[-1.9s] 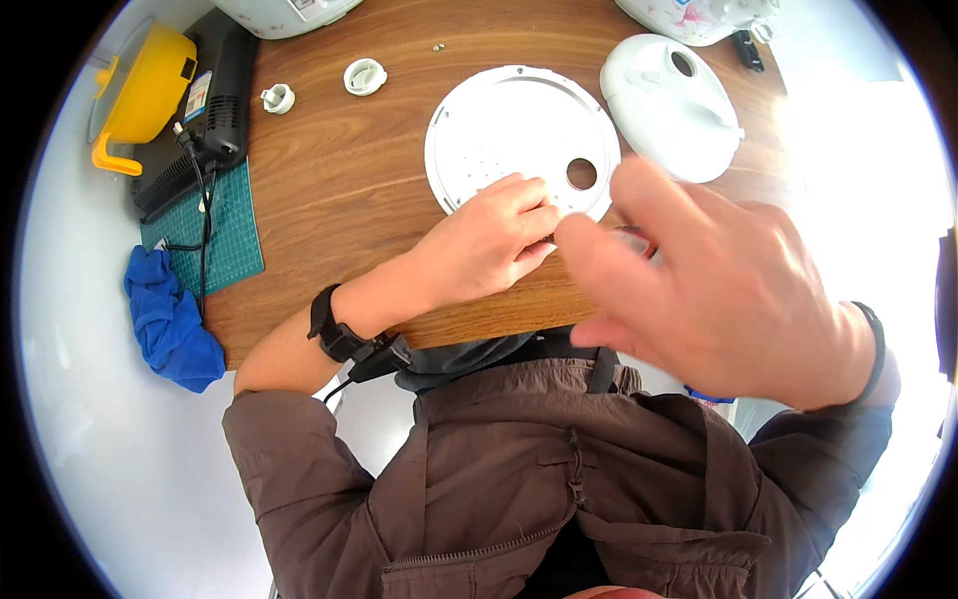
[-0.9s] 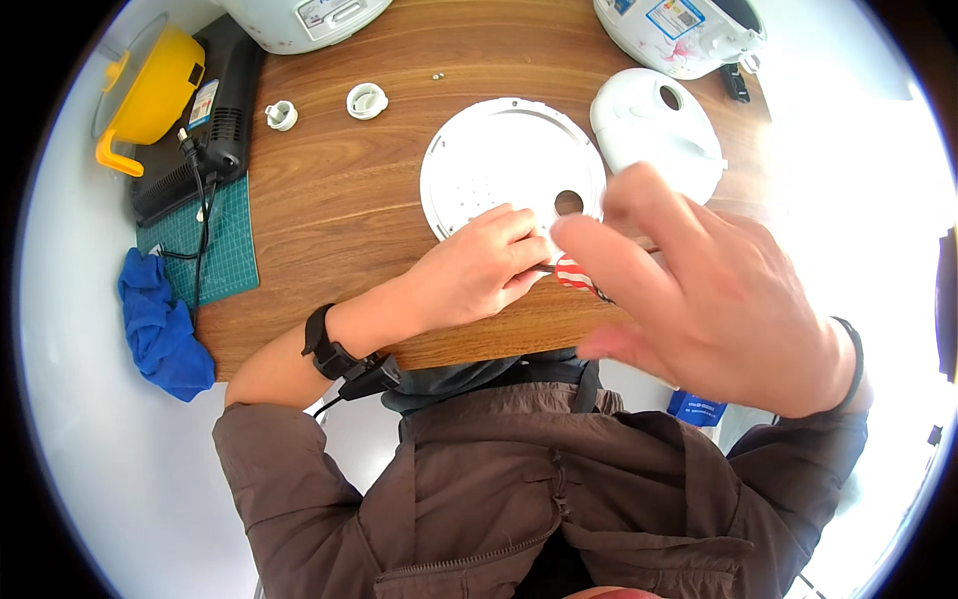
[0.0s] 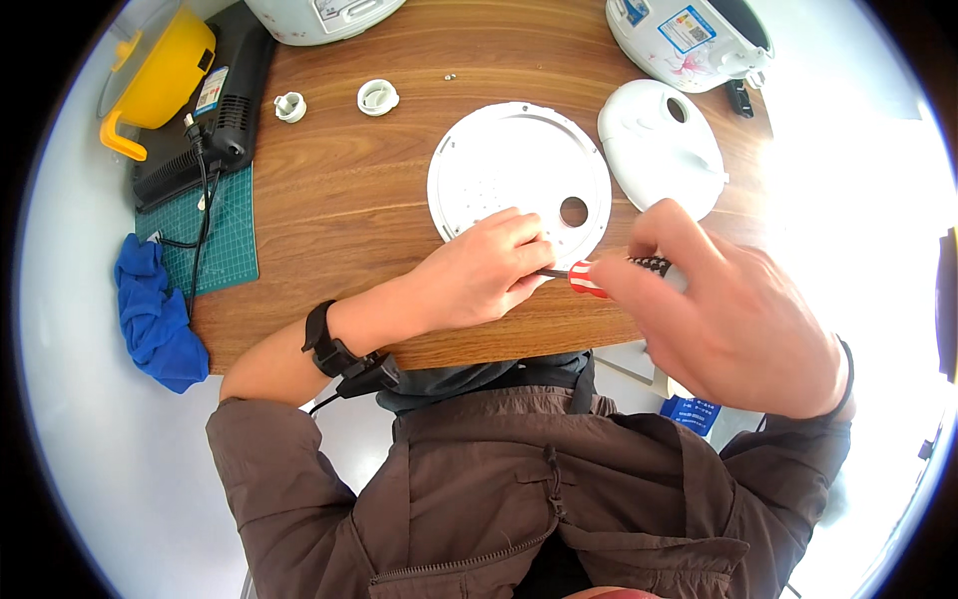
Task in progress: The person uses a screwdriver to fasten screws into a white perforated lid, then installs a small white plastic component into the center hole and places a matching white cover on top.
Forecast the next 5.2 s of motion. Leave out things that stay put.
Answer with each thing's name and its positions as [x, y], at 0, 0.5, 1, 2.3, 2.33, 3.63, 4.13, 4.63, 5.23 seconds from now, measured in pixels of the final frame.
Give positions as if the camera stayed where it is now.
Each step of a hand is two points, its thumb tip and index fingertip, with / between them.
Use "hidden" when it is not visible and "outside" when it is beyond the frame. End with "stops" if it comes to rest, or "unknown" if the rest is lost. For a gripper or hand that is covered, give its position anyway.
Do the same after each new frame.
red and white flag-pattern screwdriver: [587, 279] [588, 282] [597, 273] [655, 246] [667, 236] [662, 174] [655, 173] [667, 183] [689, 183]
small metal screw: [446, 78] [446, 78] [446, 78] [446, 78] [446, 78] [535, 113] [550, 130] [551, 124] [545, 138]
left hand: [537, 283]/[549, 266] [536, 282]/[540, 267] [541, 282]/[545, 263] [542, 279]/[550, 252] [539, 264]/[547, 237] [529, 111]/[528, 105] [538, 124]/[543, 121] [532, 114]/[543, 114] [535, 142]/[540, 130]
right hand: [643, 329]/[624, 277] [632, 335]/[640, 287] [616, 278]/[663, 275] [756, 245]/[759, 175] [780, 237]/[775, 172] [748, 200]/[733, 179] [739, 201]/[725, 180] [748, 237]/[751, 203] [752, 223]/[787, 185]

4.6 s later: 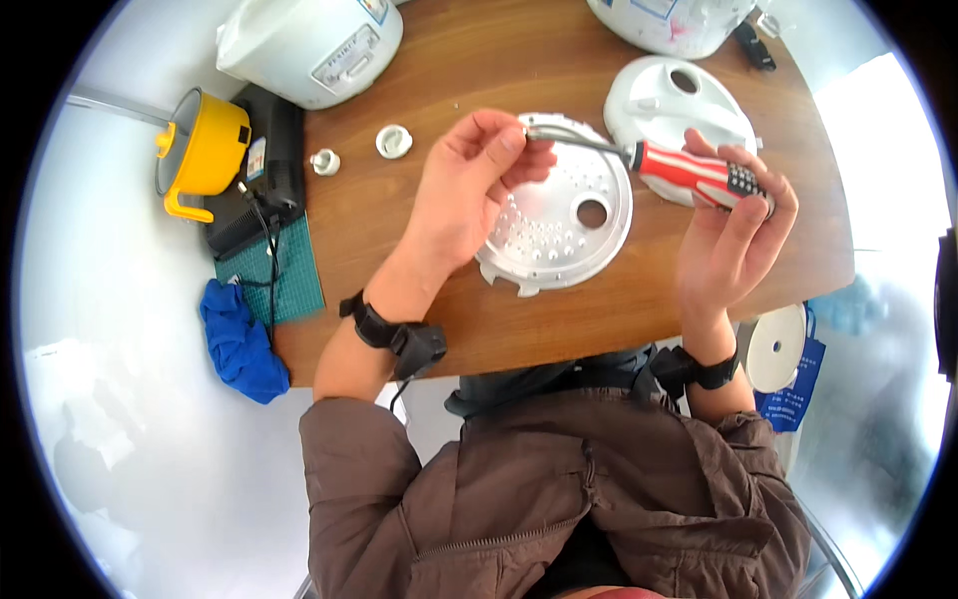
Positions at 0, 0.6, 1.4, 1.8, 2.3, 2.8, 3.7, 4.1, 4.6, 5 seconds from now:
red and white flag-pattern screwdriver: [659, 163] [668, 159] [491, 200] [445, 213] [433, 225] [448, 208] [437, 256] [445, 226] [458, 225] [435, 242]
small metal screw: [528, 133] [526, 149] [485, 237] hidden hidden hidden hidden [481, 241] stops
left hand: [505, 130]/[518, 127] [516, 155]/[519, 143] [478, 235]/[477, 230] [477, 234]/[473, 229] [478, 238]/[479, 229] [478, 237]/[480, 225] [466, 204]/[475, 199] stops
right hand: [760, 204]/[760, 163] [748, 187]/[784, 130] [508, 196]/[478, 127] [459, 224]/[400, 177] [455, 231]/[385, 159] [456, 225]/[394, 192] [462, 254]/[422, 217] [459, 224]/[434, 158] [480, 230]/[440, 155] [446, 255]/[426, 163]

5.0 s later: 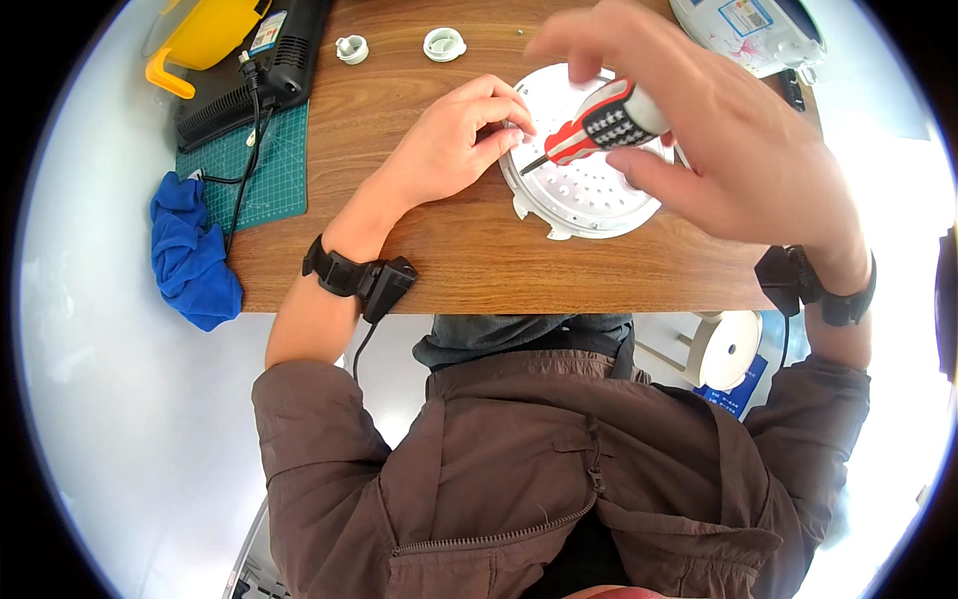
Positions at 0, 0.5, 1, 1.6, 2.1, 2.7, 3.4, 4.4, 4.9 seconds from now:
red and white flag-pattern screwdriver: [576, 138] [563, 144] [565, 136] [554, 130] [714, 64] [667, 110] [672, 116] [647, 72] [646, 76]
round perforated inner lid: [582, 156] [582, 156] [582, 156] [582, 197] [574, 167] stops
small metal screw: [519, 31] [519, 31] [519, 31] [519, 31] [519, 31] hidden hidden [550, 0] [561, 9]
left hand: [518, 135]/[526, 133] [518, 136]/[526, 132] [521, 138]/[529, 133] [523, 149]/[530, 140] [523, 89]/[531, 81] [514, 35]/[519, 34] [507, 39]/[513, 36] outside [550, 8]/outside
right hand: [601, 154]/[591, 55] [594, 156]/[607, 98] [588, 140]/[609, 94] [562, 98]/[593, 63] [791, 73]/[761, 70] [727, 122]/[704, 125] [726, 130]/[705, 133] [713, 94]/[678, 89] [722, 101]/[685, 94]

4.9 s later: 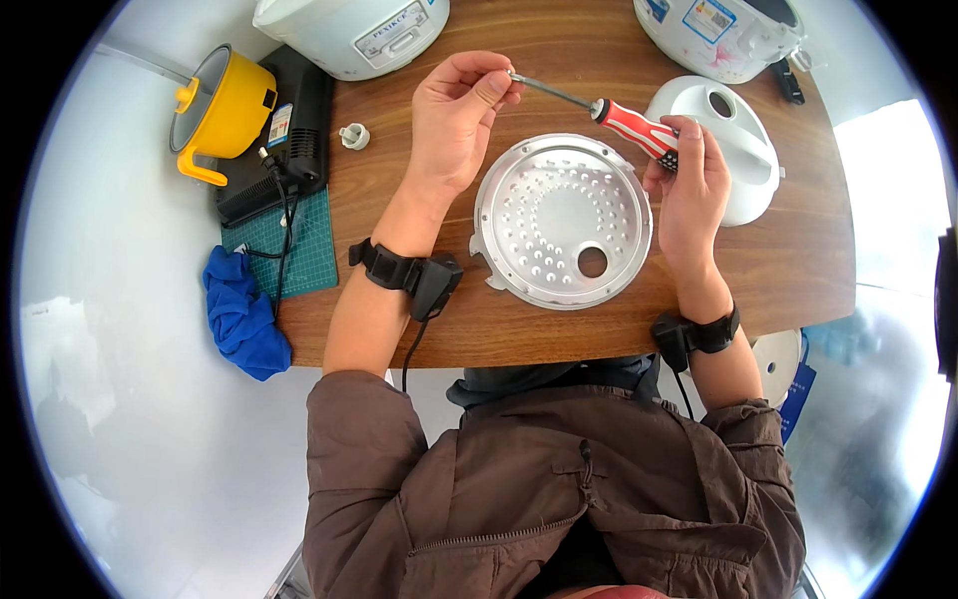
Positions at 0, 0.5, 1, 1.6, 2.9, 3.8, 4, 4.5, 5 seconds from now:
red and white flag-pattern screwdriver: [614, 115] [635, 110] [740, 216] [661, 275] [613, 174] [605, 145] [608, 139] [605, 146] [593, 159]
round perforated inner lid: [563, 222] [563, 222] [563, 222] [560, 218] [522, 149] [521, 141] stops
small metal screw: [512, 75] [524, 83] [651, 228] hidden hidden hidden hidden hidden hidden
left hand: [500, 78]/[504, 62] [521, 91]/[523, 68] [641, 222]/[663, 193] [615, 289]/[616, 271] [599, 196]/[601, 184] [585, 180]/[594, 166] stops
right hand: [692, 123]/[657, 124] [715, 124]/[700, 111] [771, 170]/[799, 141] [661, 246]/[675, 219] [607, 166]/[614, 143] [596, 116]/[610, 84] [598, 102]/[619, 74] [594, 111]/[614, 76] [599, 156]/[553, 85]

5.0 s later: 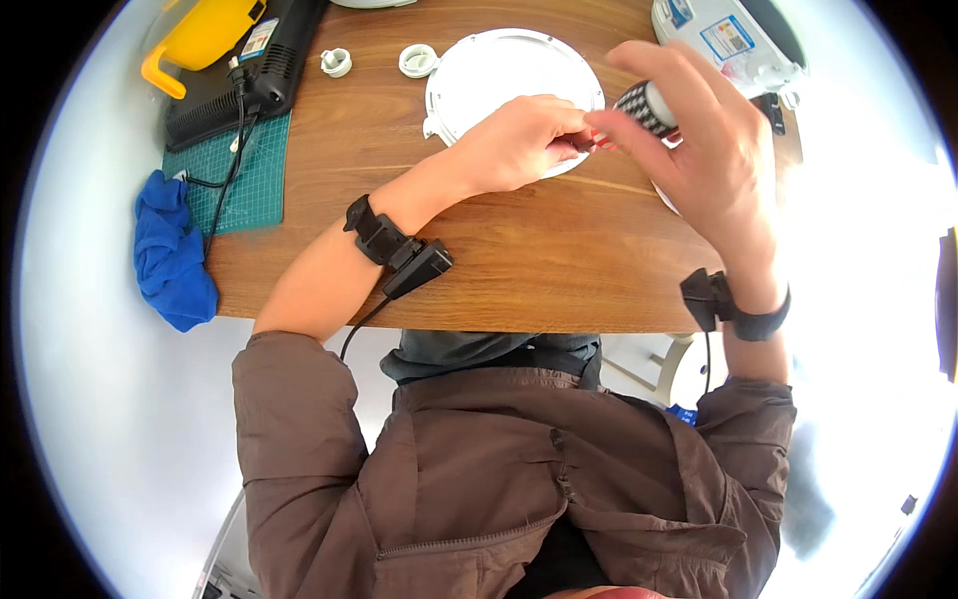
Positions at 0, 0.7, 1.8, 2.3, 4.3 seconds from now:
red and white flag-pattern screwdriver: [617, 124] [632, 108] [637, 100] [630, 112] [617, 101]
left hand: [576, 155]/[580, 144] [635, 150]/[632, 88] [612, 128]/[624, 90] [613, 137]/[628, 85] [546, 166]/[568, 112]
right hand: [618, 125]/[601, 43] [636, 70]/[649, 17] [648, 98]/[653, 18] [655, 100]/[667, 16] [635, 74]/[662, 21]

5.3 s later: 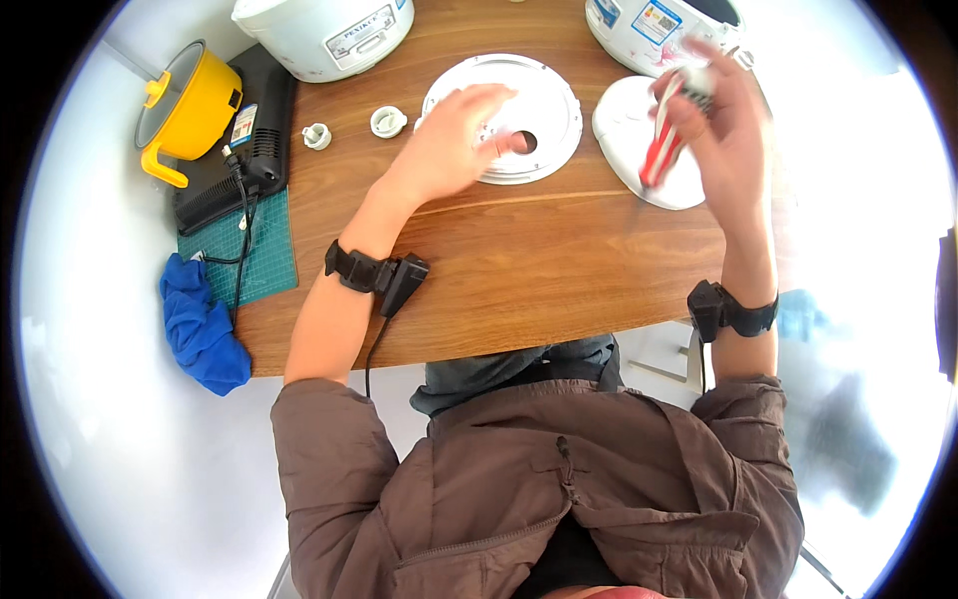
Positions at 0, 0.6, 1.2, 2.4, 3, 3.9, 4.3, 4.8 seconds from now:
red and white flag-pattern screwdriver: [663, 147] [538, 221] [557, 216] [565, 215] stops
round white plastic cap: [388, 121] [388, 121] [388, 121] [388, 121] [391, 105] [582, 133] [631, 95] [621, 109]
small white plastic valve insert: [316, 136] [316, 136] [316, 136] [316, 136] [316, 136] [316, 136] [317, 138] [497, 117]
left hand: [503, 134]/[503, 92] [383, 75]/[383, 69] [458, 112]/[448, 73] [375, 101]/[376, 93] [384, 123]/[391, 94] [499, 139]/[494, 109] [317, 150]/[314, 127] [497, 137]/[510, 99]
right hand: [662, 104]/[677, 58] [532, 246]/[502, 219] [570, 243]/[550, 194] [562, 163]/[546, 141] [559, 167]/[558, 150] [566, 141]/[577, 125] [605, 97]/[612, 80] [593, 107]/[601, 95]

